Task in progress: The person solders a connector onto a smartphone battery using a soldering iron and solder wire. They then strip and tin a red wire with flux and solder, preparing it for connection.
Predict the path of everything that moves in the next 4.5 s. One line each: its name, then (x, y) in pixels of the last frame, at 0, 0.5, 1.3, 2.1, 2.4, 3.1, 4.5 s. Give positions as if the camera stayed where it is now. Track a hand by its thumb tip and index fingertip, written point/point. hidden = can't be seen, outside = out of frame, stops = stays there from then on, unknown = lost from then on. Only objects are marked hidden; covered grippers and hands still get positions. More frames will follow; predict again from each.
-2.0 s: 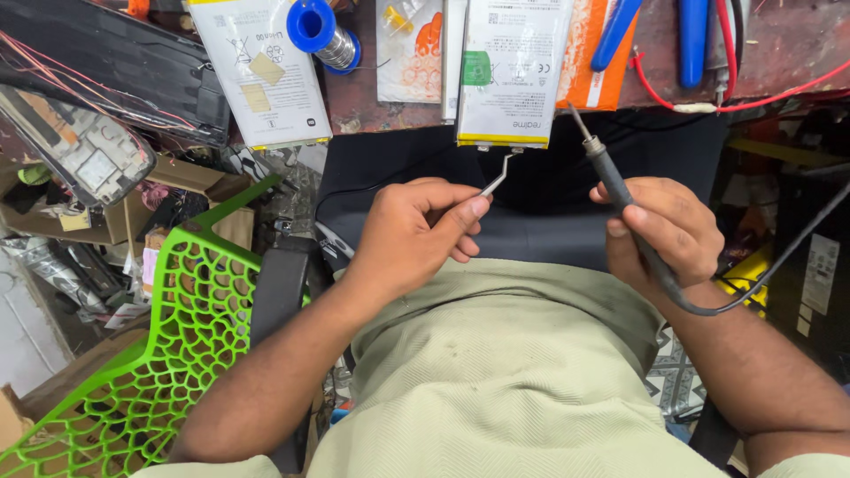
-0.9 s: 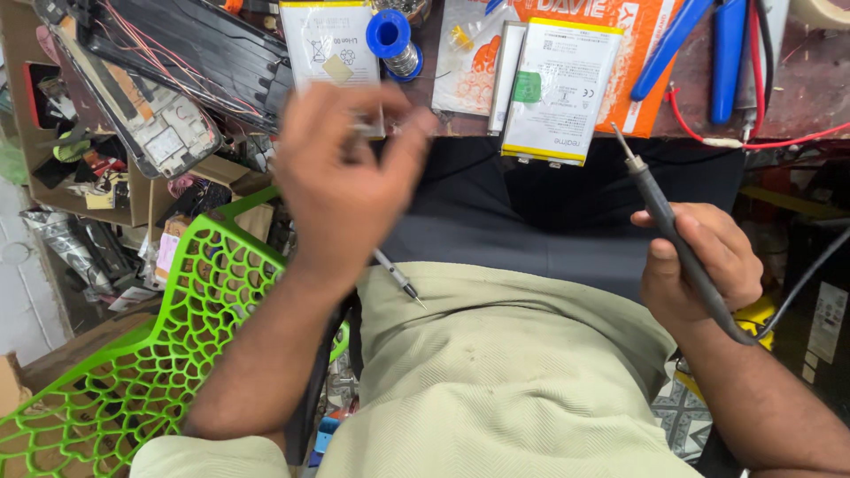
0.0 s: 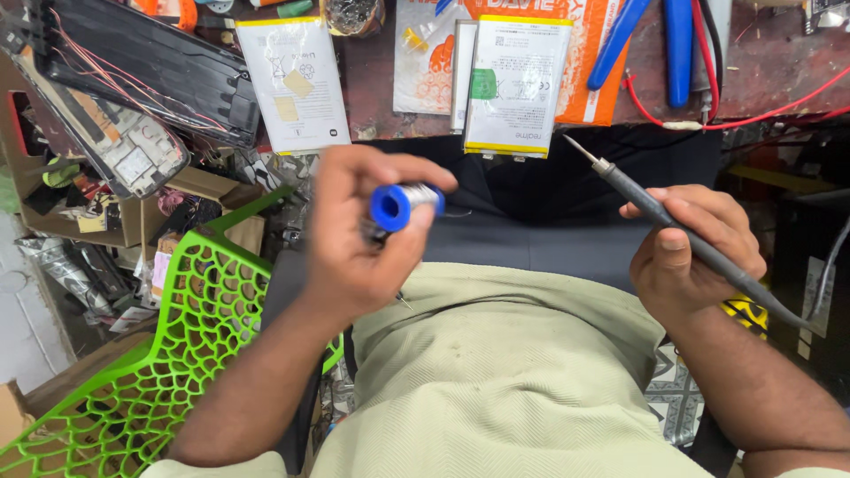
grey soldering iron: (667, 222) (682, 235) (625, 252) (596, 244) (595, 244) (592, 252) (588, 261)
curved metal tweezers: (371, 234) (449, 213) (437, 197) (429, 201) (431, 196) (431, 201) (438, 215)
blue spool of solder wire: (405, 204) (475, 223) (464, 200) (461, 207) (461, 202) (461, 203) (464, 212)
left hand: (423, 197)/(394, 162) (515, 247)/(504, 215) (513, 211)/(489, 204) (499, 211)/(477, 205) (500, 208)/(477, 201) (498, 213)/(477, 207) (501, 224)/(481, 218)
right hand: (667, 234)/(670, 195) (680, 246)/(681, 213) (607, 249)/(624, 237) (583, 238)/(595, 231) (584, 239)/(595, 231) (579, 246)/(589, 241) (574, 253)/(585, 251)

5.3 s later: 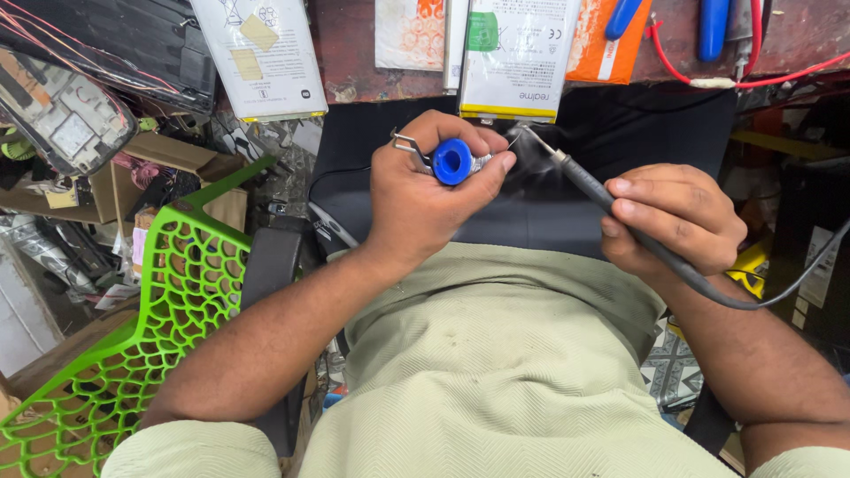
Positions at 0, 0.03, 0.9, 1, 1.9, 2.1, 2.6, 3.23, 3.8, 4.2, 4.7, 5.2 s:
grey soldering iron: (618, 211) (617, 212) (613, 210) (613, 211) (612, 220) (617, 221) (639, 224) (644, 225) (674, 222) (662, 221) (648, 214) (633, 211)
curved metal tweezers: (414, 154) (414, 153) (416, 158) (415, 157) (417, 168) (421, 167) (383, 186) (341, 94) (507, 207) (507, 158) (505, 149) (502, 146)
blue spool of solder wire: (458, 162) (458, 162) (460, 165) (460, 164) (465, 173) (468, 172) (440, 182) (353, 49) stops
left hand: (504, 161)/(480, 153) (503, 161)/(480, 152) (507, 164)/(484, 155) (506, 162)/(483, 153) (513, 183)/(488, 163) (519, 181)/(494, 160) (502, 184)/(462, 171) (401, 78)/(354, 4) (499, 207)/(506, 203) (511, 173)/(506, 156) (512, 163)/(502, 154) (510, 159)/(500, 150)
right hand: (599, 205)/(617, 200) (598, 204)/(616, 200) (596, 202)/(612, 197) (596, 206)/(613, 201) (595, 214)/(613, 210) (602, 214)/(618, 210) (623, 216)/(641, 212) (632, 220)/(650, 219) (653, 223)/(681, 217) (645, 221)/(668, 216) (631, 209)/(651, 206) (617, 205)/(637, 201)

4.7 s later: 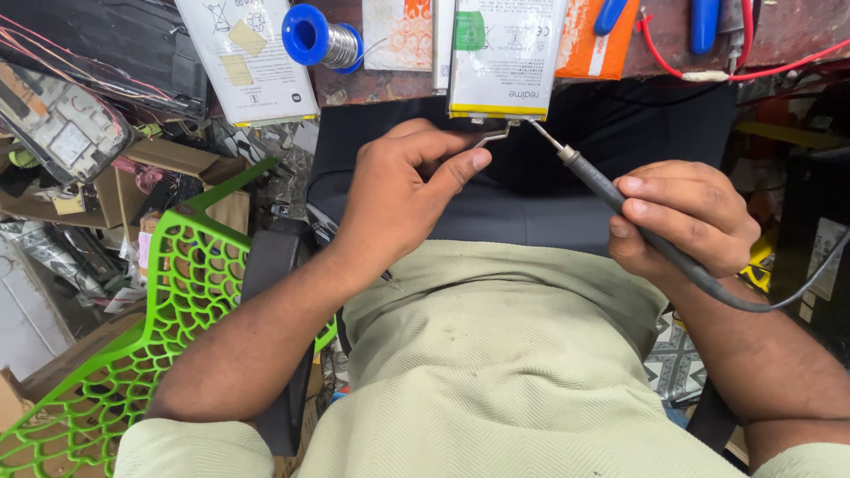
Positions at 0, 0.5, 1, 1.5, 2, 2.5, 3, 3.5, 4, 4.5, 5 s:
grey soldering iron: (626, 210) (611, 206) (607, 206) (612, 197) (613, 196) (624, 206) stops
right hand: (609, 205)/(628, 201) (595, 201)/(614, 196) (591, 202)/(610, 194) (600, 197)/(615, 184) (602, 194)/(619, 181) (610, 207)/(630, 196) stops

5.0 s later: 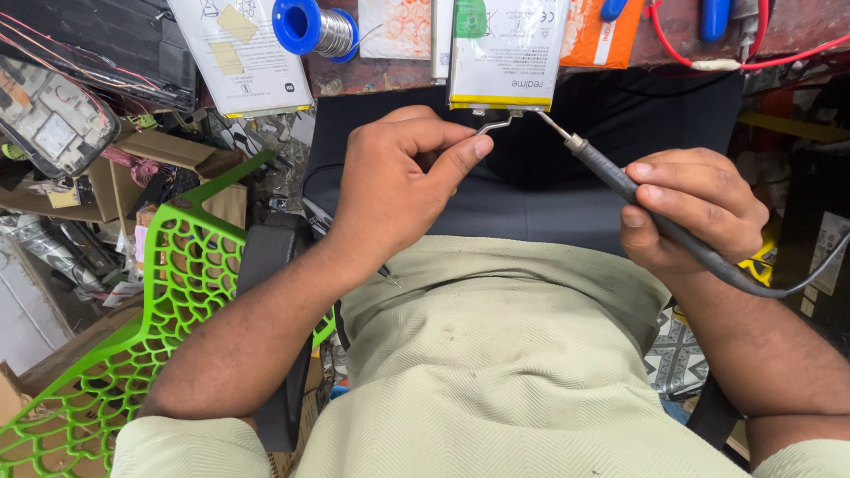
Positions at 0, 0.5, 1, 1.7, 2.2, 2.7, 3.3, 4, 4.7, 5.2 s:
grey soldering iron: (635, 197) (625, 198) (603, 198) (587, 204) (576, 199) (566, 193) (572, 190) (570, 191) stops
curved metal tweezers: (478, 133) (446, 141) (434, 138) (437, 134) (439, 134) (436, 136) (444, 135) stops
left hand: (486, 144)/(476, 143) (451, 155)/(446, 143) (439, 149)/(436, 142) (440, 144)/(438, 145) (443, 144)/(441, 145) (441, 142)/(439, 142) (447, 143)/(443, 140) stops
right hand: (622, 199)/(643, 186) (613, 201)/(633, 190) (594, 198)/(612, 188) (573, 203)/(590, 195) (561, 200)/(578, 191) (554, 195)/(569, 183) (560, 194)/(576, 183) (555, 197)/(573, 187) (555, 197)/(571, 182) (549, 198)/(565, 183)

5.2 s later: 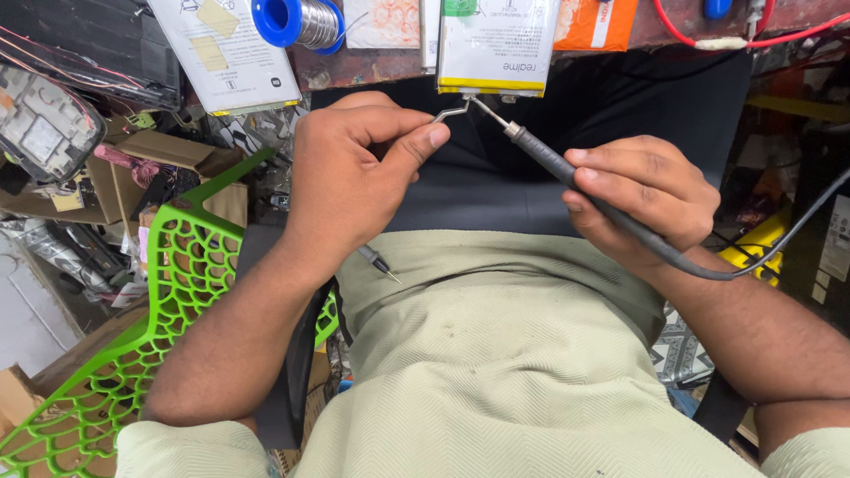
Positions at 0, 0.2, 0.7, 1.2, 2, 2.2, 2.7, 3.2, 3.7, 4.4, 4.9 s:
grey soldering iron: (576, 182) (576, 182) (575, 185) (693, 203) (750, 244) (793, 252) outside (778, 200) (737, 191) (596, 147) (460, 51)
curved metal tweezers: (437, 119) (437, 120) (437, 121) (402, 178) (359, 180) (359, 165) (512, 365) (526, 417) (491, 358) (289, 276) (227, 183)
realme battery with yellow edges and green sticker: (497, 29) (497, 29) (497, 29) (497, 29) (536, 45) (551, 56) (641, 280) (621, 309) (605, 309) (390, 196) (333, 144)
left hand: (442, 128)/(437, 126) (442, 129)/(437, 126) (441, 131)/(436, 129) (436, 131)/(412, 126) (471, 138)/(511, 108) (506, 136)/(544, 98) (643, 359)/(640, 314) (657, 378)/(638, 342) (640, 387)/(623, 351) (357, 222)/(336, 182) (264, 143)/(237, 103)
right hand: (559, 188)/(578, 171) (561, 189)/(580, 172) (562, 191)/(577, 174) (680, 236)/(712, 206) (720, 273)/(769, 243) (764, 295)/(821, 259) (756, 337)/outside (637, 308)/(776, 263) (709, 303)/(742, 262) (560, 165)/(569, 83) (416, 28)/(447, 10)

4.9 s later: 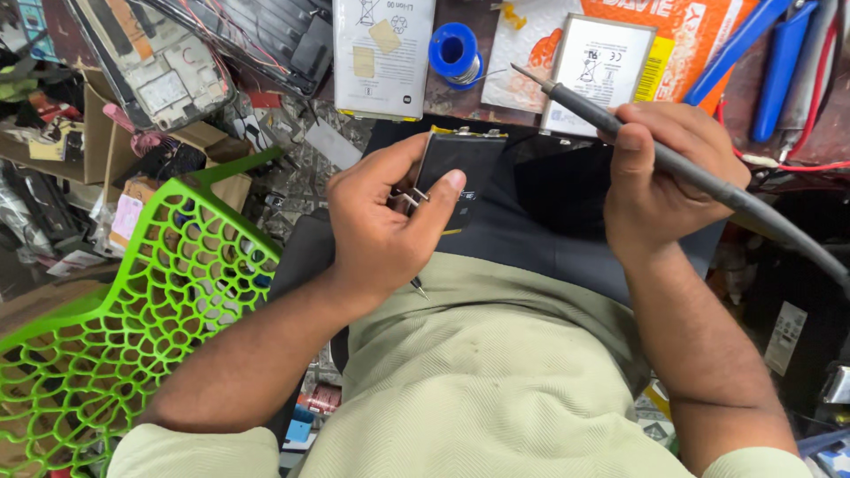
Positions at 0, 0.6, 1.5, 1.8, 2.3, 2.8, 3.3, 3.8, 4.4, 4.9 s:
grey soldering iron: (644, 146) (635, 133) (698, 304) (688, 304) (675, 310) (668, 313) (664, 312) (650, 306) (646, 305) (663, 334)
curved metal tweezers: (408, 198) (419, 184) (490, 303) (494, 309) (496, 314) (496, 313) (481, 301) (459, 280) (450, 276) (451, 290)
realme battery with yellow edges and green sticker: (458, 179) (466, 170) (511, 221) (519, 225) (527, 232) (528, 235) (532, 248) (519, 268) (515, 267) (524, 278)
left hand: (455, 173)/(441, 136) (464, 163)/(453, 125) (485, 251)/(523, 208) (493, 250)/(523, 214) (494, 257)/(530, 217) (501, 265)/(526, 220) (519, 262)/(527, 221) (519, 272)/(522, 238) (517, 271)/(522, 235) (518, 288)/(529, 251)
right hand: (625, 123)/(632, 112) (621, 122)/(630, 112) (755, 348)/(737, 299) (732, 341)/(722, 294) (719, 347)/(708, 303) (705, 351)/(699, 308) (680, 338)/(688, 304) (653, 324)/(677, 303) (655, 324)/(667, 299) (684, 358)/(693, 334)

